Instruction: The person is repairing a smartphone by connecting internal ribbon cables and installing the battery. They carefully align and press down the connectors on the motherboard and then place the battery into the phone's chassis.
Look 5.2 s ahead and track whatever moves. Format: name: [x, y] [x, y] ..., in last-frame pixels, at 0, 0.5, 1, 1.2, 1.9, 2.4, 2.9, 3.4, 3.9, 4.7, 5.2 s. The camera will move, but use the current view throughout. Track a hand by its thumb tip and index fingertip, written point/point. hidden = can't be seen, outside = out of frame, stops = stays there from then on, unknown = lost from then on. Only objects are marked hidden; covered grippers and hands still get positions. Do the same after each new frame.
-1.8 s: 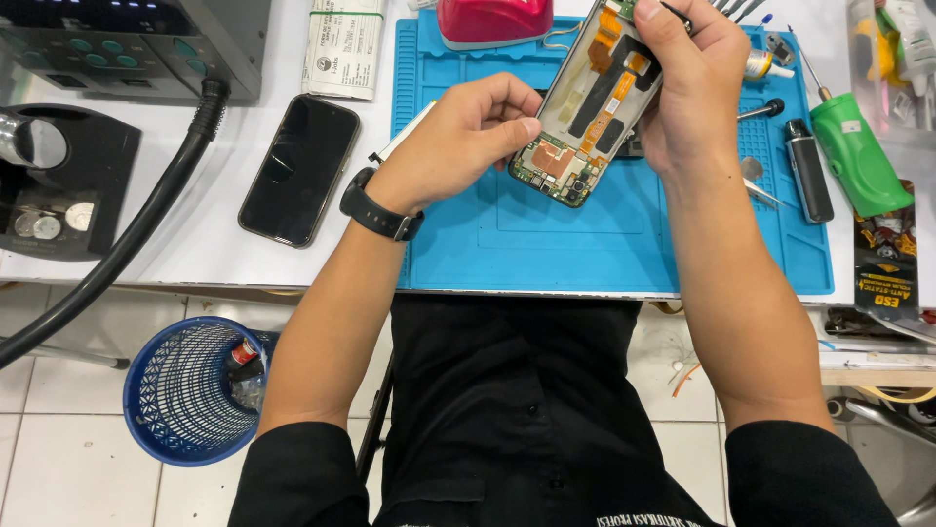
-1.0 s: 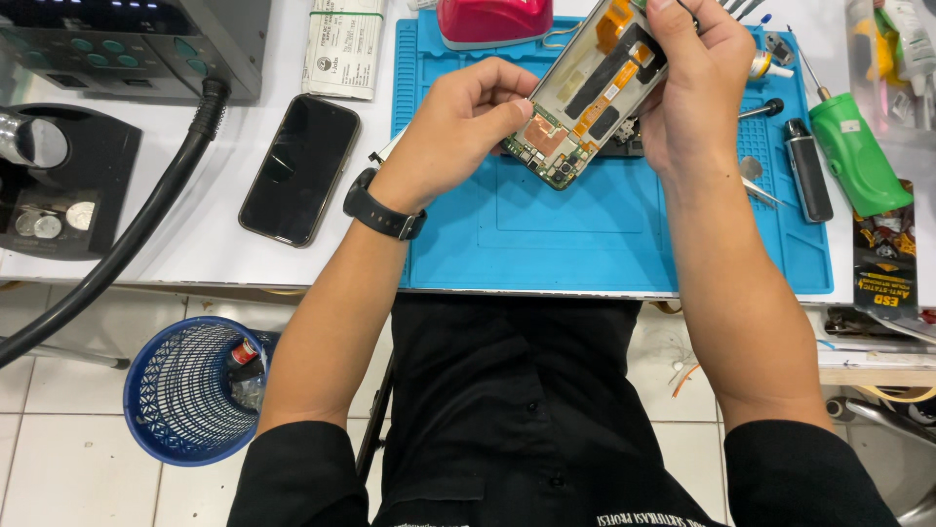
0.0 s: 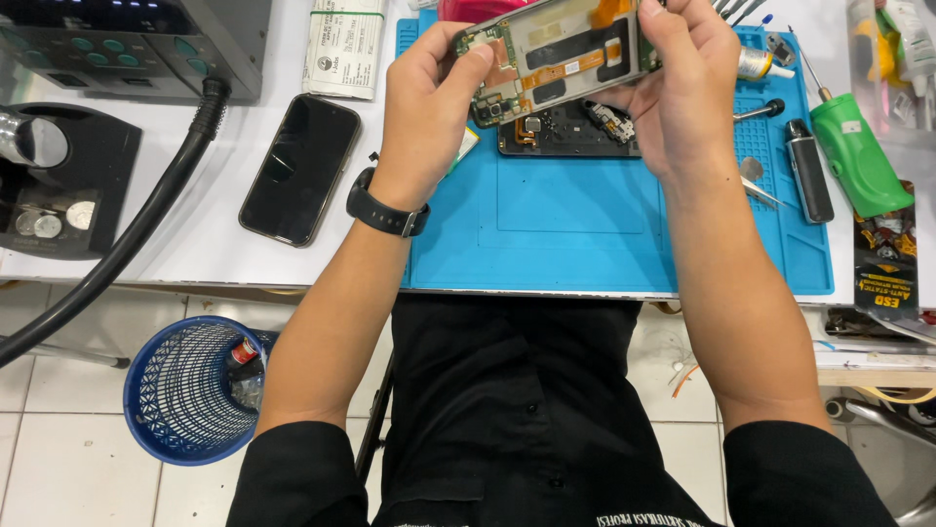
opened smartphone chassis with orange ribbon cables: [559, 54] [544, 100] [531, 139] [517, 153] [518, 161] [520, 165] [523, 165] [527, 167] [523, 150] [531, 141] [515, 138]
left hand: [484, 49]/[496, 49] [480, 49]/[499, 41] [517, 72]/[505, 49] [525, 80]/[525, 56] [532, 97]/[540, 75] [537, 105]/[541, 79] [540, 108]/[544, 80] [542, 109]/[545, 85] [534, 85]/[535, 61] [504, 67]/[526, 67] [527, 80]/[519, 62]
right hand: [649, 13]/[636, 3] [616, 32]/[589, 49] [558, 85]/[560, 95] [562, 82]/[551, 85] [554, 90]/[553, 95] [558, 91]/[562, 100] [560, 92]/[569, 100] [573, 98]/[577, 100] [548, 98]/[557, 104] [552, 89]/[564, 94] [563, 85]/[559, 75]

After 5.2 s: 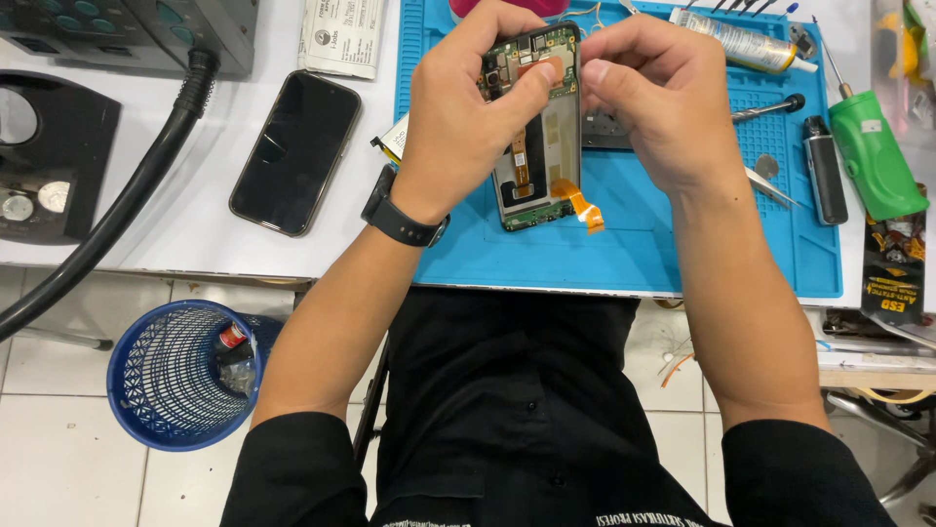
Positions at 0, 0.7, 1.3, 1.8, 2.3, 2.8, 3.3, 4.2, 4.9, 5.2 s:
opened smartphone chassis with orange ribbon cables: [532, 127] [530, 127] [542, 141] [545, 142] [542, 138] [540, 136] [541, 135] [563, 100] [535, 123] [520, 89]
left hand: [552, 64]/[544, 44] [543, 60]/[536, 38] [555, 89]/[561, 57] [555, 93]/[566, 59] [555, 87]/[561, 59] [557, 84]/[558, 51] [556, 79]/[558, 51] [544, 58]/[555, 16] [538, 51]/[528, 27] [490, 23]/[477, 10]
right hand: [585, 71]/[581, 59] [595, 47]/[588, 55] [604, 58]/[593, 60] [605, 59]/[601, 61] [599, 56]/[595, 58] [597, 56]/[589, 60] [599, 56]/[593, 54] [609, 41]/[623, 69] [596, 46]/[583, 53] [607, 88]/[588, 61]

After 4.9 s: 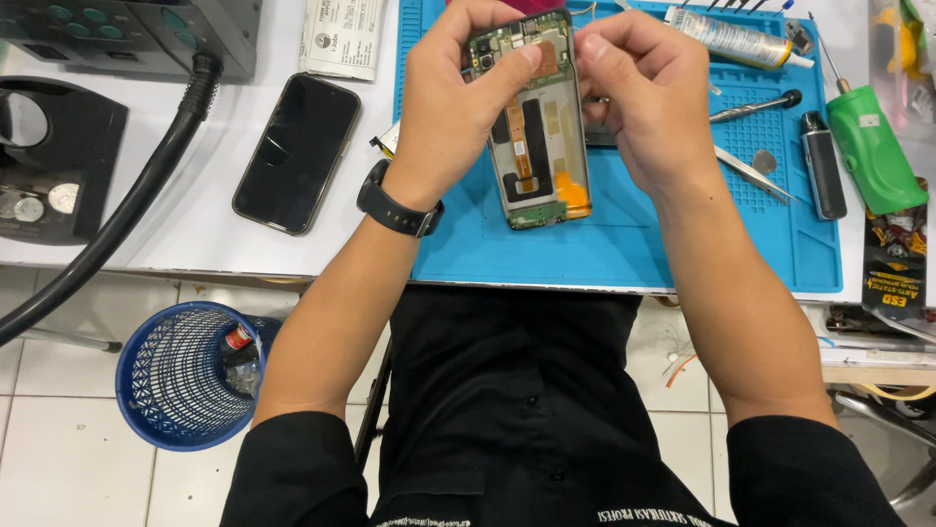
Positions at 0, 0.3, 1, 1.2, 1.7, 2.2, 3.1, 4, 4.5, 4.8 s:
opened smartphone chassis with orange ribbon cables: [529, 120] [513, 87] [508, 64] [512, 67] [519, 72] [519, 78] [521, 82] stops
left hand: [530, 49]/[520, 27] [483, 23]/[470, 11] [457, 19]/outside [463, 23]/outside [476, 33]/[484, 12] [478, 36]/[488, 5] [496, 29]/outside [509, 53]/[502, 38] stops
right hand: [587, 44]/[575, 51] [601, 85]/[581, 59] [576, 81]/[596, 69] [563, 82]/[595, 76] [558, 75]/[580, 75] [563, 71]/[575, 65] [547, 65]/[539, 62] [547, 73]/[534, 74] stops

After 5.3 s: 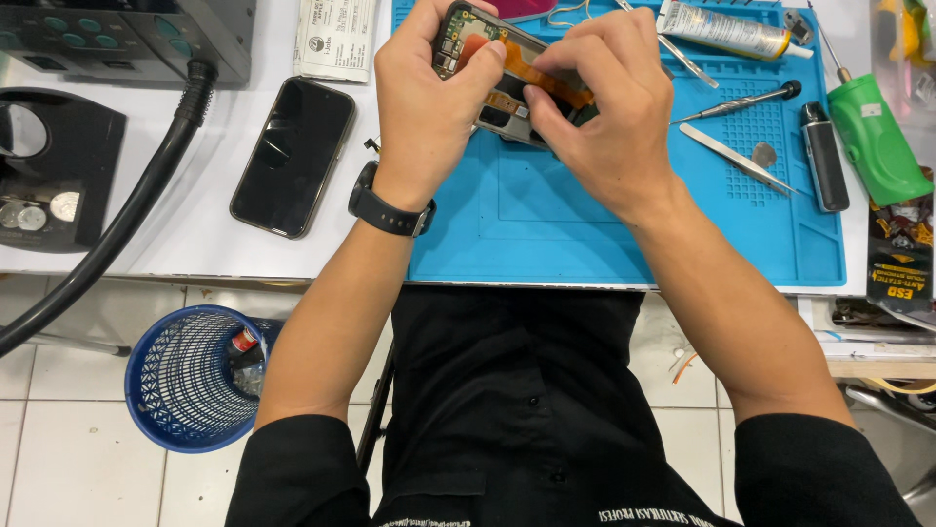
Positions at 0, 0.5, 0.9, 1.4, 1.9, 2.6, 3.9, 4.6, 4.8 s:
right hand: [535, 75]/[547, 70] [534, 69]/[550, 69] [538, 70]/[550, 72] [544, 67]/[556, 71] [545, 71]/[556, 75] [542, 75]/[572, 55] [545, 73]/[579, 49] stops

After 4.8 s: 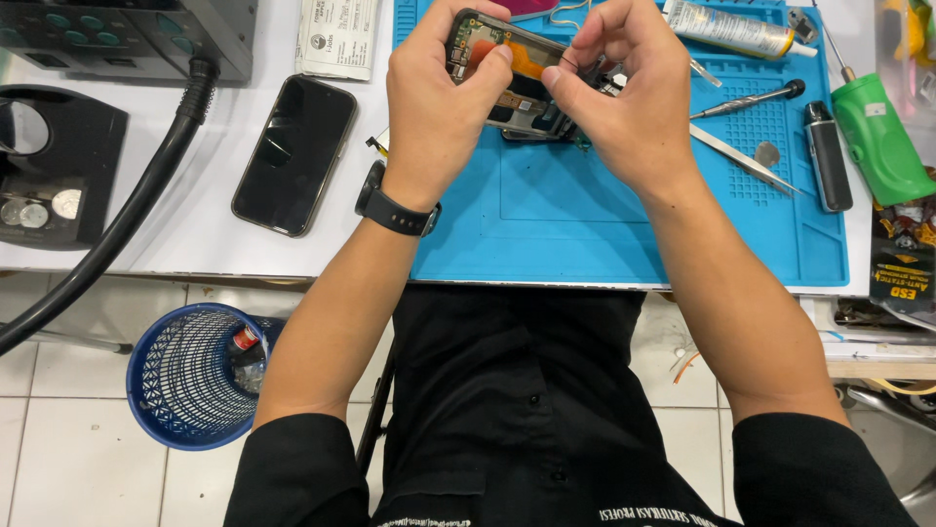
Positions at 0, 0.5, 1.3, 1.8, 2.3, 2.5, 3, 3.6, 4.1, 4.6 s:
left hand: [501, 51]/[507, 20] [501, 51]/[504, 23] [505, 44]/[511, 25] [505, 39]/[512, 19] [505, 38]/[512, 18] [505, 39]/[517, 21] stops
right hand: [549, 70]/[580, 46] [549, 70]/[580, 46] [555, 60]/[586, 40] [562, 60]/[596, 17] [564, 58]/[595, 12] [567, 61]/[597, 17] [568, 64]/[596, 16] stops

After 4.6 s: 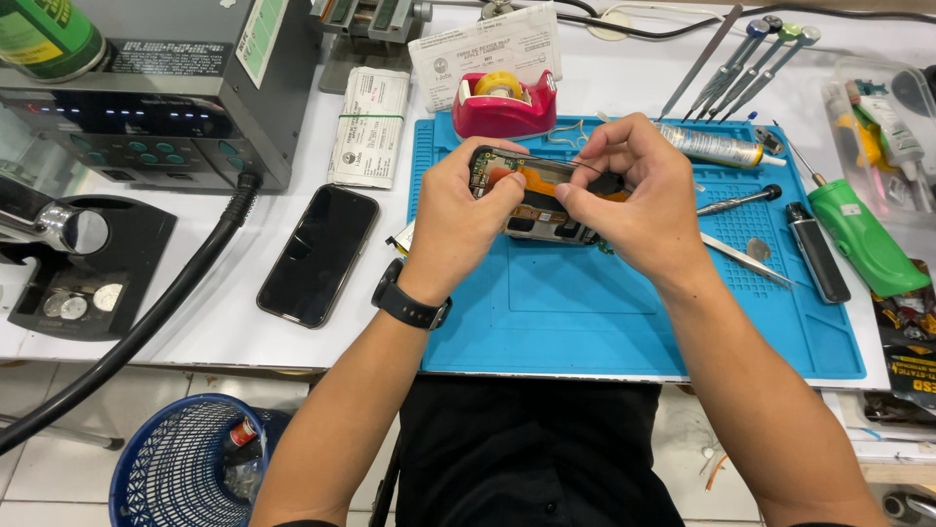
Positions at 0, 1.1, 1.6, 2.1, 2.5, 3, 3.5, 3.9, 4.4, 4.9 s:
opened smartphone chassis with orange ribbon cables: [546, 198] [543, 194] [524, 167] [529, 168] [524, 166] [527, 165] [529, 164] [526, 166] [532, 166] [568, 198]
left hand: [518, 177]/[523, 153] [513, 168]/[518, 147] [477, 146]/[481, 134] [479, 146]/[480, 120] [479, 138]/[480, 116] [475, 143]/[476, 119] [479, 143]/[479, 119] [474, 139]/[475, 122] [483, 138]/[486, 120] [538, 182]/[537, 155]
right hand: [564, 190]/[585, 155] [573, 174]/[600, 149] [621, 134]/[598, 122] [612, 143]/[606, 142] [595, 145]/[586, 135] [596, 146]/[590, 131] [609, 146]/[604, 133] [602, 151]/[598, 135] [608, 148]/[605, 130] [627, 130]/[626, 118]

